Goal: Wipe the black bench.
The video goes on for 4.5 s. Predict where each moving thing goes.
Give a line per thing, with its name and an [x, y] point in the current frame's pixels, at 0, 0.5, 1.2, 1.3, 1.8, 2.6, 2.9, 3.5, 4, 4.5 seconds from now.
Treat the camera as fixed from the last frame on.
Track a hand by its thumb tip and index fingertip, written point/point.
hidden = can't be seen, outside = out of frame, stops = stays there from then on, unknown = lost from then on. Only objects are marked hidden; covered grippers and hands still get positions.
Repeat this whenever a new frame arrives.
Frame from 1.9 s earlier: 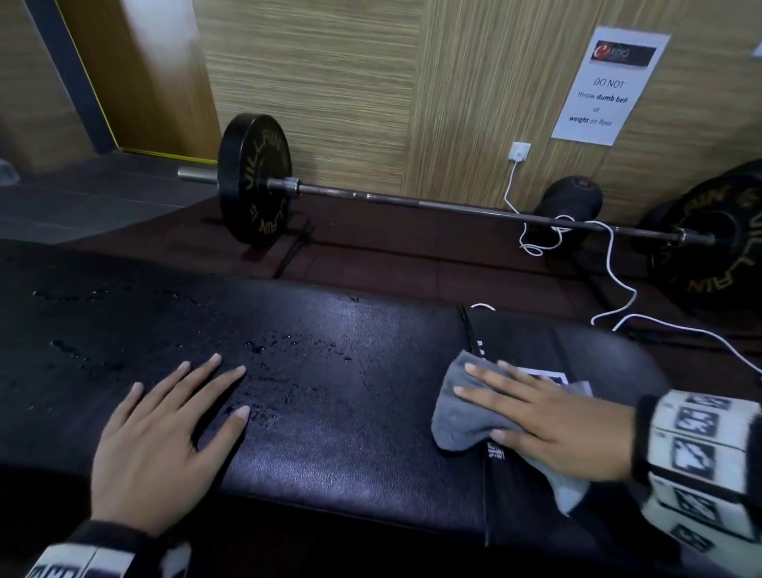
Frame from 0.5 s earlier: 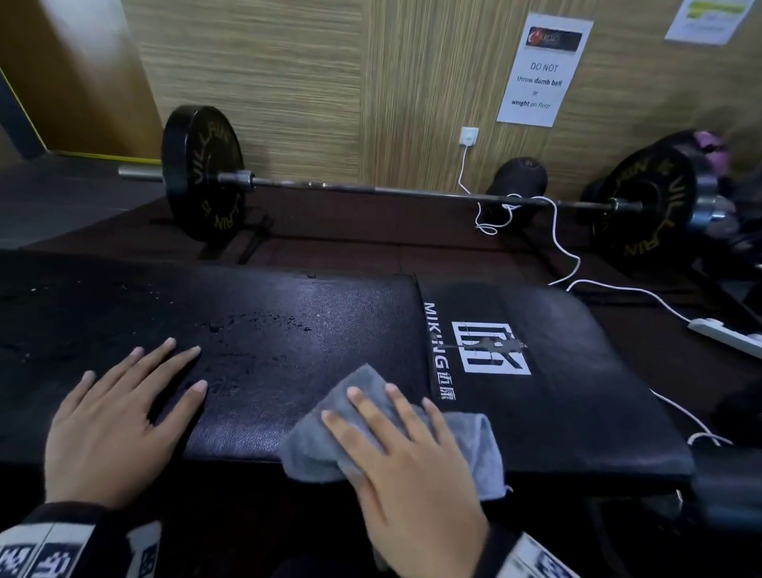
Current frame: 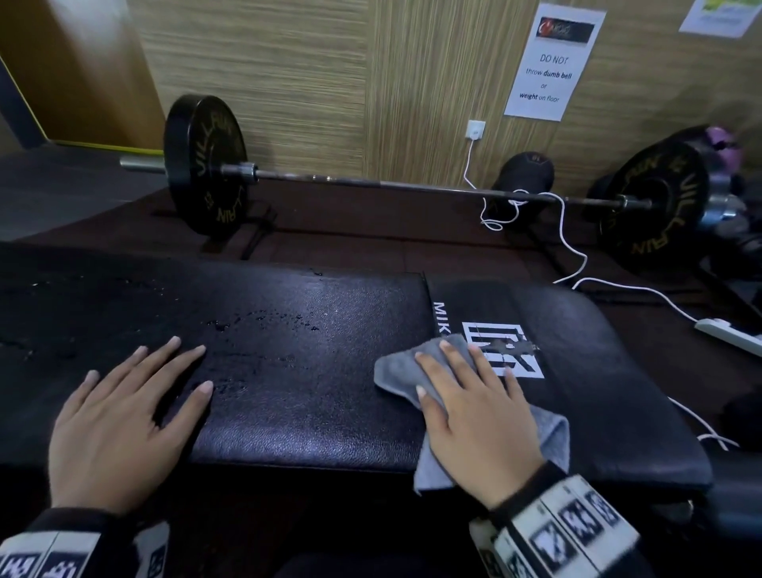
gray cleaning cloth: [467, 411] [403, 446] [379, 439] [373, 454] [364, 459] [192, 387] [213, 443] [194, 381] [137, 438] [235, 374]
left hand: [203, 387]/[202, 353] [203, 395]/[201, 365] [433, 444]/[354, 402] [432, 458]/[339, 416] [397, 426]/[277, 454] [228, 349]/[207, 316] [231, 442]/[237, 393] [224, 352]/[211, 317] [148, 443]/[173, 388] [260, 355]/[255, 313]
right hand: [425, 398]/[420, 372] [355, 460]/[346, 413] [514, 386]/[483, 349] [507, 388]/[484, 352] [497, 402]/[482, 374] [484, 406]/[476, 383] [487, 407]/[475, 382] [485, 402]/[476, 383] [494, 407]/[479, 376] [488, 397]/[480, 371]

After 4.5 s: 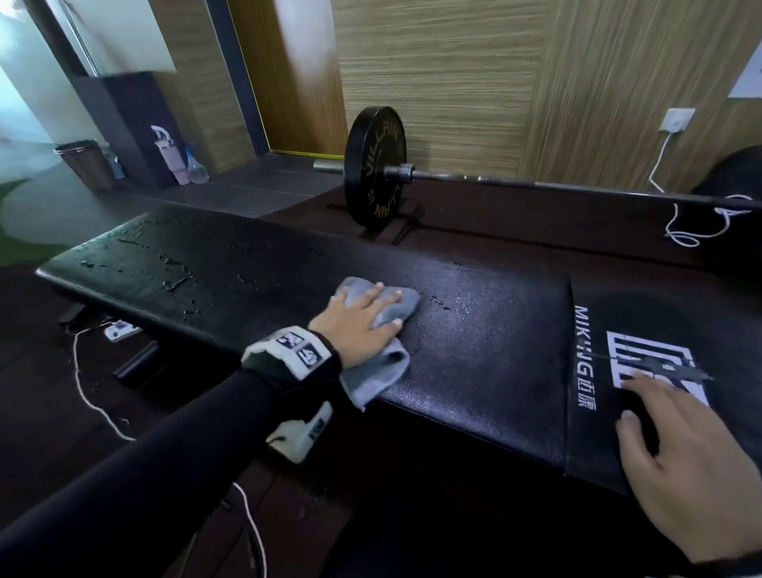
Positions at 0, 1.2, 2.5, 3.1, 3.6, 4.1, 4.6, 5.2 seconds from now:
gray cleaning cloth: [376, 334] [349, 279] [444, 275] [365, 274] [459, 263] [447, 263] [529, 285] [440, 258]
left hand: [398, 321]/[398, 288] [372, 270]/[355, 245] [475, 270]/[472, 255] [390, 270]/[383, 255] [493, 242]/[466, 252] [338, 282]/[297, 274] [328, 285]/[284, 273] [226, 263]/[204, 264]
right hand: [624, 413]/[620, 388] [574, 380]/[663, 347] [571, 367]/[660, 353] [574, 367]/[658, 365] [581, 346]/[645, 370] [422, 258]/[443, 246] [501, 288]/[495, 273] [408, 234]/[428, 264]

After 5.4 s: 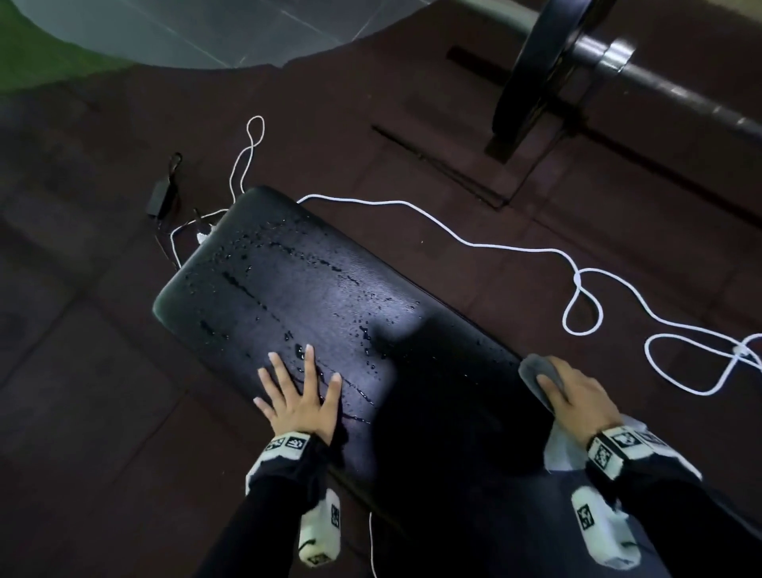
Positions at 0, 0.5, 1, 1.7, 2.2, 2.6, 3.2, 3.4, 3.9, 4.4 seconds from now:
gray cleaning cloth: [567, 414] [465, 349] [517, 413] [475, 425] [464, 344] [437, 398] [429, 428] [430, 477] [338, 402] [401, 483]
left hand: [337, 376]/[306, 346] [340, 379]/[310, 347] [339, 379]/[310, 348] [339, 379]/[309, 349] [336, 377]/[307, 348] [341, 377]/[308, 348] [471, 453]/[446, 400] [466, 493]/[451, 445] [367, 385]/[353, 353] [438, 473]/[414, 437]
right hand: [541, 379]/[546, 358] [432, 323]/[442, 303] [500, 413]/[473, 367] [457, 431]/[425, 395] [436, 327]/[433, 304] [431, 404]/[417, 358] [527, 391]/[548, 361] [528, 390]/[546, 361] [529, 391]/[545, 363] [527, 396]/[544, 363]

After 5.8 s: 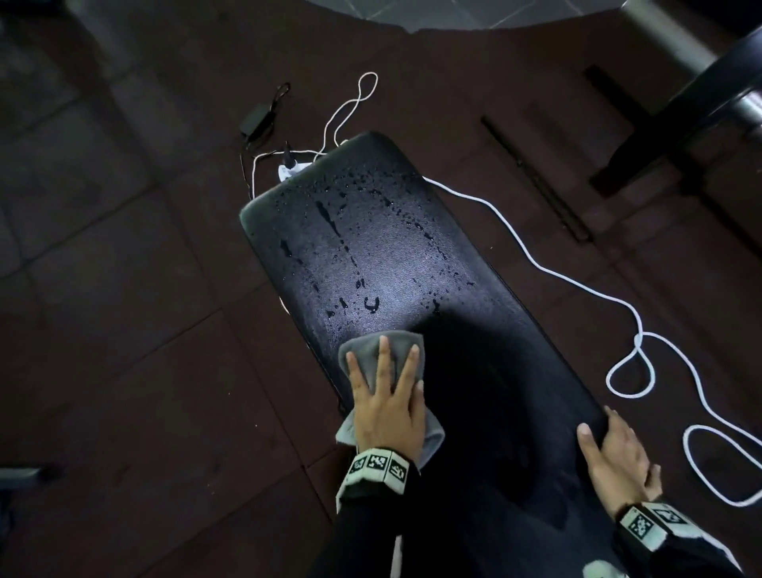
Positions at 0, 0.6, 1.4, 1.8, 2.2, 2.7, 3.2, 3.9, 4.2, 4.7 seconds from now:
gray cleaning cloth: [386, 393] [390, 443] [305, 290] [358, 328] [308, 340] [351, 311] [322, 335] [379, 301] [378, 300] [404, 329]
left hand: [420, 386]/[413, 351] [388, 424]/[344, 423] [317, 269]/[288, 261] [388, 325]/[385, 288] [314, 324]/[295, 297] [381, 307]/[376, 276] [343, 318]/[329, 293] [405, 273]/[382, 248] [319, 246]/[305, 228] [311, 234]/[293, 208]
right hand: [584, 427]/[603, 407] [546, 365]/[574, 359] [538, 357]/[563, 362] [537, 358]/[564, 362] [537, 359]/[566, 361] [537, 360]/[565, 362] [538, 361]/[565, 362] [530, 361]/[566, 364] [418, 305]/[451, 294] [379, 333]/[376, 303]

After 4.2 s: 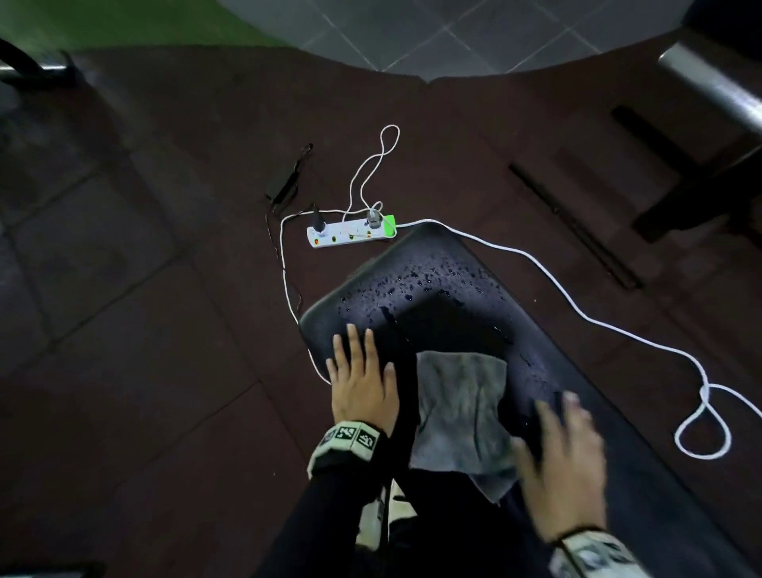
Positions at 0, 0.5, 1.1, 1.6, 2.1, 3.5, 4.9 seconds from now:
gray cleaning cloth: [462, 417] [498, 455] [527, 354] [495, 453] [571, 384] [517, 381] [438, 261]
left hand: [394, 364]/[369, 332] [385, 353]/[359, 318] [388, 351]/[362, 317] [389, 351]/[364, 317] [389, 350]/[364, 317] [389, 353]/[365, 317] [346, 342]/[321, 317]
right hand: [515, 433]/[541, 407] [469, 458]/[457, 419] [501, 344]/[494, 315] [458, 459]/[441, 424] [546, 376]/[541, 342] [532, 362]/[534, 327] [404, 254]/[414, 225]

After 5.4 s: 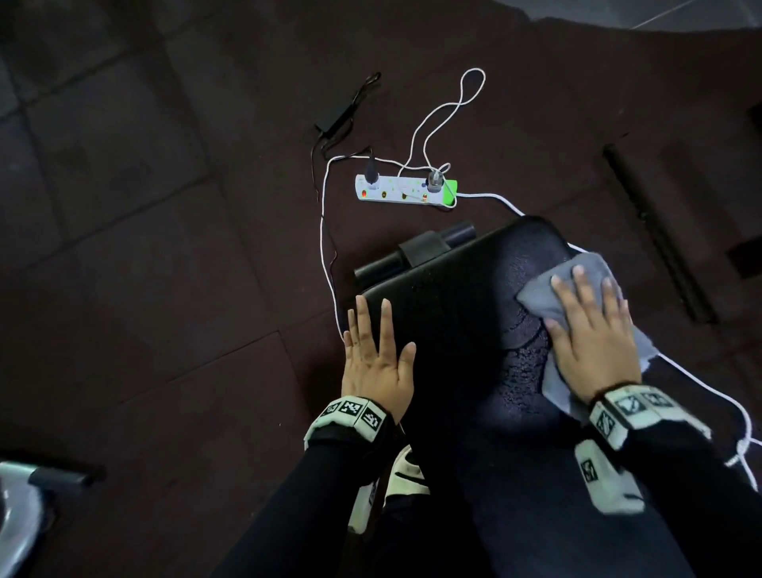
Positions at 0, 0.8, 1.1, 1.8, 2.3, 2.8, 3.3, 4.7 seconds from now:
gray cleaning cloth: [581, 331] [588, 340] [526, 310] [490, 386] [454, 299] [463, 421] [454, 304] [391, 342]
left hand: [412, 347]/[384, 302] [413, 345]/[381, 302] [409, 347]/[381, 303] [527, 423]/[529, 374] [498, 318]/[483, 273] [509, 445]/[495, 397] [496, 325]/[483, 283] [404, 345]/[370, 323]
right hand: [549, 318]/[555, 279] [563, 321]/[572, 281] [476, 318]/[487, 270] [634, 413]/[662, 385] [632, 409]/[654, 384] [638, 414]/[654, 386] [626, 405]/[654, 386] [636, 414]/[651, 387]

